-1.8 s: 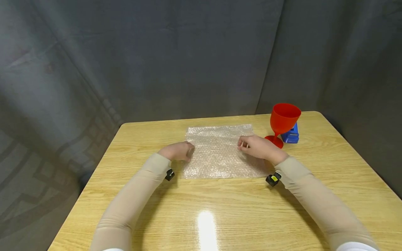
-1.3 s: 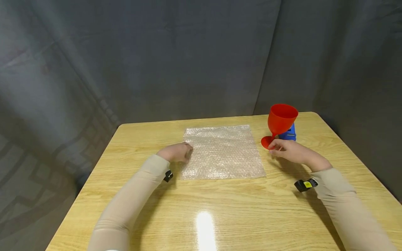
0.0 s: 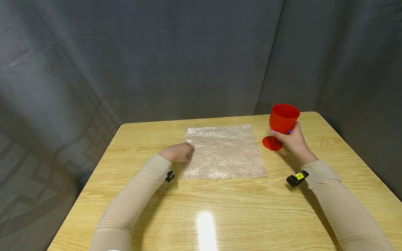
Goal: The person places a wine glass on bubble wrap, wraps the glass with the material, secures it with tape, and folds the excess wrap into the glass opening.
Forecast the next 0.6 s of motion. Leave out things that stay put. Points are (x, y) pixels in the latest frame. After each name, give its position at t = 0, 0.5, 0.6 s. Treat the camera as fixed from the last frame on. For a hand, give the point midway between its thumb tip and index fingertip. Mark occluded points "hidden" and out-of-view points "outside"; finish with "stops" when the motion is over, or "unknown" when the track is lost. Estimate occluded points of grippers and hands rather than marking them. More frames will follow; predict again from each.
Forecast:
red plastic wine glass: (281, 125) (285, 117) (286, 114)
right hand: (285, 125) (289, 116) (289, 114)

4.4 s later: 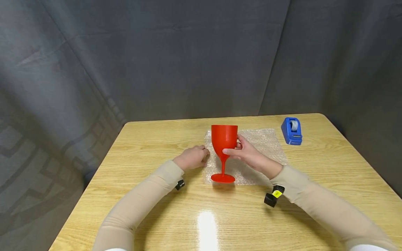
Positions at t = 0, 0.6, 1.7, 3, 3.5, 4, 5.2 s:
left hand: (209, 164) (208, 162) (208, 162) (216, 146) (218, 147) (220, 147) (227, 145)

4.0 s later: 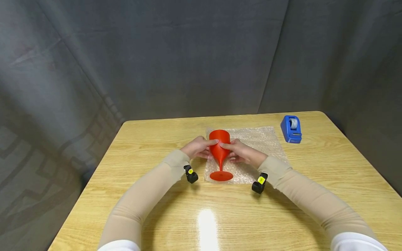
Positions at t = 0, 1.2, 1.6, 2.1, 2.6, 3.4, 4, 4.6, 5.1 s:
red plastic wine glass: (220, 151) (224, 151) (225, 151) (226, 151) (228, 151) (232, 152) (233, 152) (233, 151) (227, 152)
left hand: (219, 145) (226, 143) (222, 143) (219, 145) (222, 143) (226, 142) (227, 142) (230, 144) (225, 144)
right hand: (226, 147) (229, 145) (230, 147) (232, 146) (232, 148) (241, 143) (239, 145) (239, 147) (233, 149)

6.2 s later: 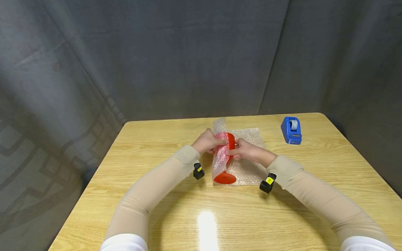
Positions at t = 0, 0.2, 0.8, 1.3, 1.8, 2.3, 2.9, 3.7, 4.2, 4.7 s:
right hand: (229, 151) (229, 152) (229, 153) (234, 146) (233, 145) (233, 146) (232, 149) (234, 144) (232, 147) (229, 148)

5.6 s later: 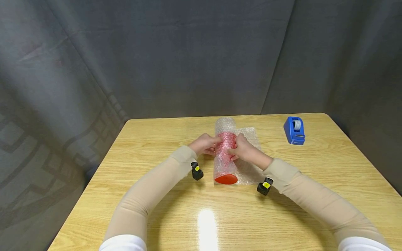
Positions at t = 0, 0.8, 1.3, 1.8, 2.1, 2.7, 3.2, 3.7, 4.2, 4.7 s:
right hand: (233, 147) (230, 148) (230, 152) (228, 152) (229, 153) (229, 153) (229, 153) (227, 154) (228, 155) (231, 155)

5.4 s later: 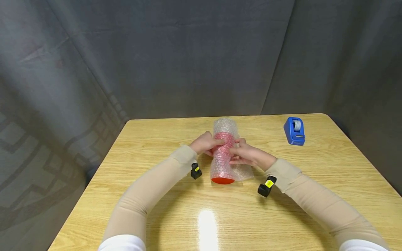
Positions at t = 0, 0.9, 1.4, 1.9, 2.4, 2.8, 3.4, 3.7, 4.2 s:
right hand: (234, 147) (232, 149) (232, 150) (231, 150) (228, 153) (230, 154) (236, 149) (232, 147) (232, 149)

